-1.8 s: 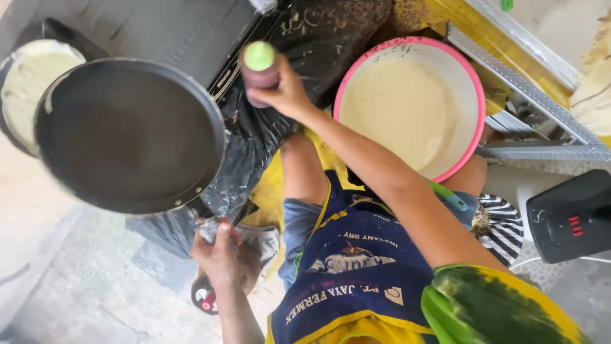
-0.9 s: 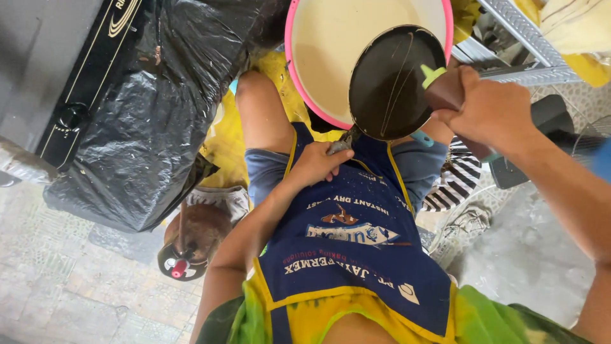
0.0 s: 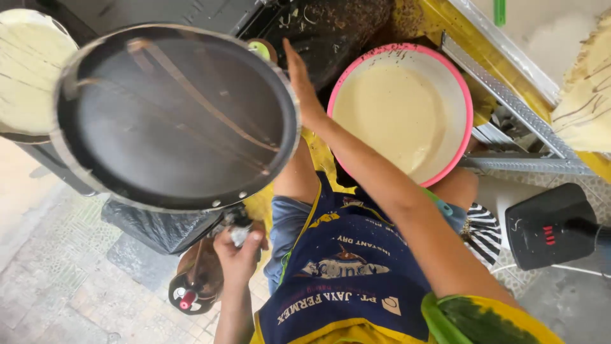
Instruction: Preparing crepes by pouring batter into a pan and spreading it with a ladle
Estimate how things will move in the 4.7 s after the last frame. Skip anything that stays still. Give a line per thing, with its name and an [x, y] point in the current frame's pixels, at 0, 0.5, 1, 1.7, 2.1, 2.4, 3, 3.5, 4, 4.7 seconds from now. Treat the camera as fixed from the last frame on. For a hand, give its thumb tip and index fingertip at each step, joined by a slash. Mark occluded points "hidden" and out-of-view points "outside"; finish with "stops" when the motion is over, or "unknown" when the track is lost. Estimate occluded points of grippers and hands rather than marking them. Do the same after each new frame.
black crepe pan with wrapped handle: [177, 118] [381, 126] [393, 106] [381, 93] [404, 81] [417, 132] [442, 132] [447, 131] [409, 112] [420, 129]
ladle with green handle: [434, 198] [458, 183] [519, 184] [518, 137] [493, 164] [492, 152] [512, 165] [513, 161] [483, 156] [416, 190]
left hand: [264, 229]/[264, 240] [336, 181]/[318, 193] [343, 152]/[320, 151] [340, 152]/[342, 169] [373, 147]/[372, 163] [378, 158]/[366, 173] [381, 186]/[371, 194] [385, 189]/[375, 199] [365, 169]/[348, 171] [347, 164]/[346, 157]
right hand: [271, 95]/[282, 56] [454, 180]/[454, 183] [516, 195]/[517, 180] [489, 162]/[500, 137] [485, 195]/[486, 175] [476, 187]/[488, 170] [495, 207]/[507, 191] [491, 204]/[506, 187] [471, 194]/[482, 186] [422, 202]/[421, 189]

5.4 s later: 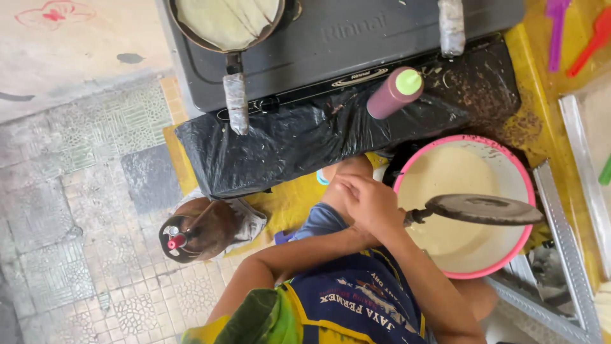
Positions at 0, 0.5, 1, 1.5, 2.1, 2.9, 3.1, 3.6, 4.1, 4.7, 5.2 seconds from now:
black crepe pan with wrapped handle: [483, 209] [487, 169] [243, 21] [219, 22] stops
black crepe pan with wrapped handle: [227, 13] outside [525, 57] outside outside [534, 111] [499, 113] [462, 122] [466, 124] [334, 61] [338, 117]
chocolate squeeze bottle with green cap: [394, 94] [394, 94] [394, 94] [394, 94] [394, 94] [394, 94] [394, 94] [394, 94] [394, 94] [421, 120] [443, 142]
crepe with chocolate lines: [227, 13] outside [520, 61] outside outside outside outside outside outside hidden hidden
left hand: [395, 202]/[388, 201] [377, 145]/[370, 154] [252, 77]/[261, 91] [211, 95]/[211, 98] [391, 194]/[369, 191] [508, 264]/[505, 227] [474, 244]/[474, 228] [444, 232]/[440, 228] [443, 232]/[440, 228] [362, 210]/[357, 197] [326, 208]/[314, 214]
right hand: [339, 187]/[336, 176] [224, 60]/[219, 74] [530, 218]/[493, 168] outside/[562, 321] [599, 337]/outside [535, 239]/[503, 228] [536, 241]/[522, 243] outside outside [459, 182]/[485, 168] [433, 129]/[468, 121]

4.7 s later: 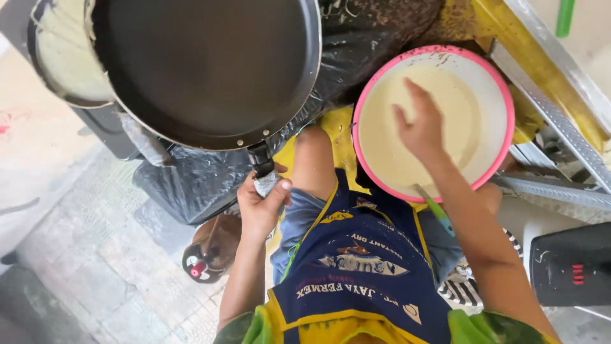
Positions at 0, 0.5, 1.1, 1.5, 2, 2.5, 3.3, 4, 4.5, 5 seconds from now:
black crepe pan with wrapped handle: [203, 53] [247, 102] [427, 162] [398, 125] [140, 72] [400, 48] [523, 286] [530, 275] [535, 192] [574, 234]
chocolate squeeze bottle with green cap: [323, 68] [352, 78] [480, 202] [486, 158] [302, 30] [301, 43] stops
green spatula: [565, 17] [565, 17] [565, 17] [565, 17] [565, 17] [558, 144] [547, 329] outside outside outside
left hand: [291, 184]/[284, 173] [273, 193]/[268, 202] [379, 217]/[364, 222] [352, 202]/[337, 209] [249, 175]/[247, 182] [368, 152]/[360, 167] [458, 290]/[438, 284] [465, 284]/[443, 278] [441, 245]/[422, 247] [479, 250]/[450, 234]
right hand: [395, 108]/[411, 81] [336, 70]/[365, 44] [440, 191]/[479, 177] [463, 137]/[500, 133] [288, 66]/outside [558, 38]/[555, 34] [494, 335]/[504, 329] outside [576, 255]/[591, 244] outside

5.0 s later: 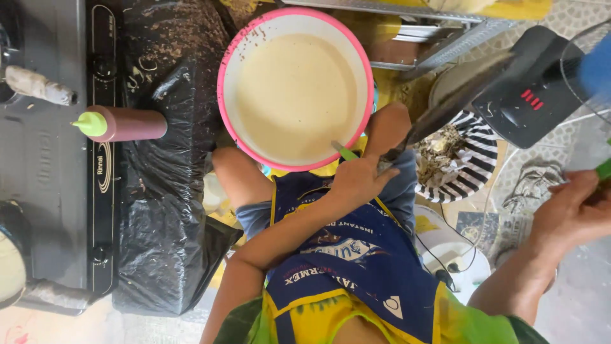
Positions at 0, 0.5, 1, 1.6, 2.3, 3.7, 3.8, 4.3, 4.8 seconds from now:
black crepe pan with wrapped handle: [458, 97] [224, 118] [227, 159] [254, 122] [218, 120] [281, 118] [289, 118] [294, 120] [280, 122]
ladle with green handle: [345, 152] [345, 152] [350, 152] [369, 116] [281, 105] [342, 100] [339, 104] [329, 99] [337, 92]
left hand: [397, 171]/[372, 172] [273, 204]/[272, 211] [263, 223]/[261, 229] [257, 180]/[237, 186] [235, 177]/[250, 188] [282, 188]/[282, 195] [288, 187]/[288, 193] [288, 189]/[292, 197] [279, 189]/[276, 196]
right hand: [593, 175]/[566, 179] outside [369, 155]/[371, 157] [432, 121]/[423, 98] [371, 123]/[344, 107] [399, 144]/[395, 122] [392, 141]/[387, 120] [380, 134]/[376, 114] [382, 132]/[385, 114]

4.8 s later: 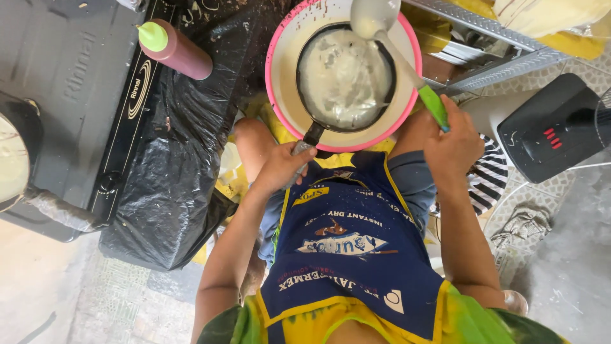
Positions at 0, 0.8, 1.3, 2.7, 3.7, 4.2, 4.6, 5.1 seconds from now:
black crepe pan with wrapped handle: [346, 77] [349, 79] [325, 68] [323, 77] outside stops
black crepe pan with wrapped handle: [132, 4] [132, 4] hidden outside outside outside outside [52, 103]
ladle with green handle: [403, 65] [403, 78] [418, 82] [391, 139] stops
left hand: [316, 150]/[308, 159] [324, 147]/[318, 156] [305, 143]/[285, 150] [302, 130]/[298, 148] outside/[62, 44] [253, 138]/[256, 168] [295, 112]/[294, 115] [211, 183]/[195, 179]
right hand: [432, 116]/[442, 98] [425, 121]/[436, 105] [438, 131]/[449, 113] outside [471, 84]/[435, 75] [537, 52]/[585, 19] [542, 11]/outside [231, 83]/[236, 73]

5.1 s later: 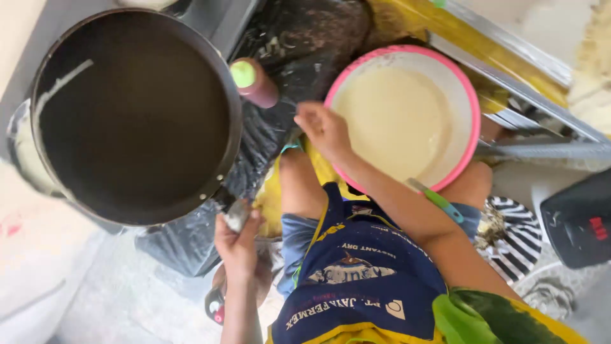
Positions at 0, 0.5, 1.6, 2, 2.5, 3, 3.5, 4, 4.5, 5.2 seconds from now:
black crepe pan with wrapped handle: [136, 117] [257, 142] [269, 116] [234, 119] [352, 116] [364, 112] [367, 130] [362, 130] [363, 118] [360, 114]
chocolate squeeze bottle with green cap: [254, 82] [332, 102] [357, 93] [270, 91] stops
ladle with green handle: [433, 199] [433, 199] [433, 199] [433, 199] [433, 199] [433, 199] [433, 199] [448, 162] [444, 163] [430, 122]
thin strip of cooked batter: [62, 82] hidden hidden hidden [409, 97] [471, 196] hidden hidden hidden hidden
left hand: [257, 213]/[243, 206] [274, 225]/[272, 235] [284, 211]/[278, 216] [255, 219]/[250, 212] [327, 214]/[315, 218] [336, 208]/[326, 215] [342, 203]/[334, 211] [332, 196]/[316, 202] [334, 167]/[315, 184] [330, 176]/[340, 188]
right hand: [293, 120]/[300, 111] [326, 72]/[334, 54] [365, 83]/[389, 46] [293, 61]/[302, 32] [382, 97]/[395, 88] [493, 191]/[501, 192] [504, 218]/[519, 213] [478, 180]/[474, 177] [509, 200]/[508, 175] [495, 179]/[486, 153]

